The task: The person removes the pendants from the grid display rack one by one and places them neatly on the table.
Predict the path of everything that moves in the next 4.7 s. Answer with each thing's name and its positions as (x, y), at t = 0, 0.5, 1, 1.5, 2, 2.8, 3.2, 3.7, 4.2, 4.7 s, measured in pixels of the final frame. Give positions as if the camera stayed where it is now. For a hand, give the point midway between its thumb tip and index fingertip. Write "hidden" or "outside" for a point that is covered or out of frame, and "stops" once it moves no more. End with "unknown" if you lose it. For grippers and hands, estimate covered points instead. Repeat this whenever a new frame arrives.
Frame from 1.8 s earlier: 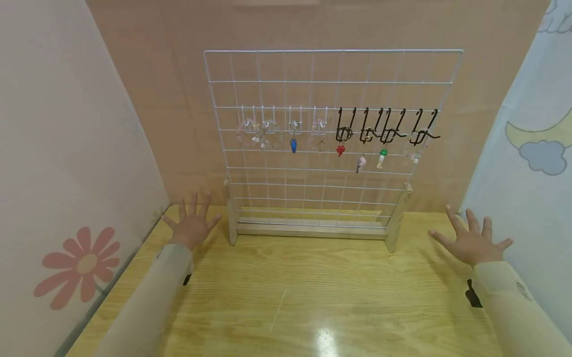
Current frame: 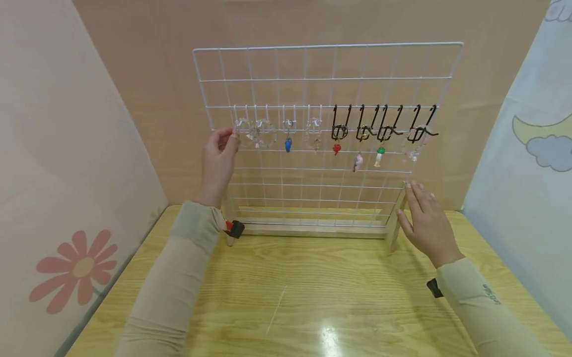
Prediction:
pale pink bead bracelet: (242, 133) (241, 133) (239, 132) (250, 151) (266, 193) (260, 235) (254, 251) (246, 256) stops
left hand: (238, 130) (236, 125) (235, 120) (247, 139) (266, 186) (262, 231) (254, 243) (243, 246) (238, 248) (244, 221)

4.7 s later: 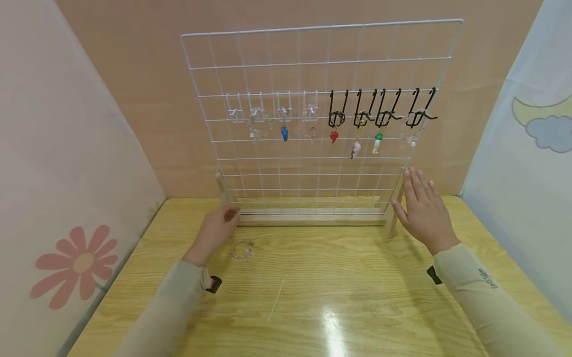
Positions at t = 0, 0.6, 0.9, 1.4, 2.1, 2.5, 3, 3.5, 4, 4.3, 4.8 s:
clear bead charm bracelet: (260, 123) (260, 123) (260, 123) (263, 124) (257, 126) (255, 119) (260, 131) (268, 160) (273, 191) (271, 208) (272, 234)
left hand: (242, 214) (249, 153) (249, 133) (257, 127) (253, 119) (253, 114) (259, 124) (269, 157) (274, 188) (273, 205) (274, 229)

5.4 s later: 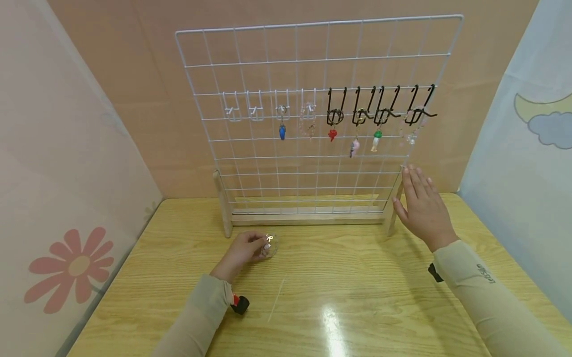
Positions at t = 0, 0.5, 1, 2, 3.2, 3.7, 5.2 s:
blue charm keychain: (282, 129) (282, 129) (282, 129) (282, 129) (290, 135) (288, 135) (293, 179)
left hand: (270, 243) (264, 243) (262, 238) (280, 160) (293, 124) (292, 120) (300, 166)

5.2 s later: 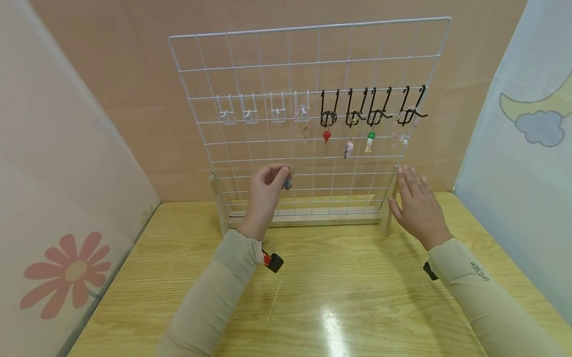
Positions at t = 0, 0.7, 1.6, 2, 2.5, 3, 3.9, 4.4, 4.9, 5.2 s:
blue charm keychain: (288, 180) (283, 225) (290, 253) stops
left hand: (294, 167) (288, 212) (295, 244) (293, 238) (287, 231) (291, 209) (292, 139) (296, 130) (305, 129) (307, 130)

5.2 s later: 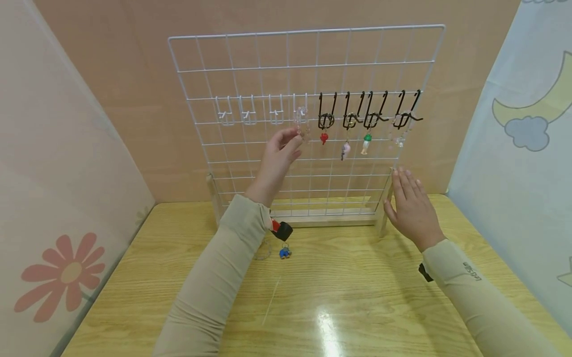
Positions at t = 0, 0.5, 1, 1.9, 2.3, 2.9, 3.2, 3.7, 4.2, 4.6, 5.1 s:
rose-gold bracelet with tag: (302, 125) (302, 129) (303, 135) (319, 189) (315, 211) (313, 239) (312, 248) (308, 247) stops
left hand: (305, 132) (302, 124) (307, 121) (327, 178) (324, 204) (325, 235) (323, 241) (315, 239) (310, 237) (305, 232) (266, 203)

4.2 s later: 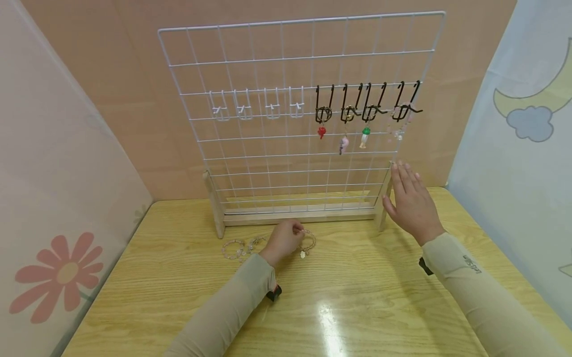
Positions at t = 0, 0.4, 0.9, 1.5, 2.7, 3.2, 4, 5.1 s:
red charm keychain: (323, 127) (323, 127) (323, 127) (323, 127) (323, 127) (318, 127) (316, 128) (325, 148)
left hand: (309, 234) (304, 228) (263, 200) (220, 185) stops
right hand: (397, 181) (397, 181) (397, 181) (396, 180) (333, 129) (323, 121) (322, 119) (329, 137)

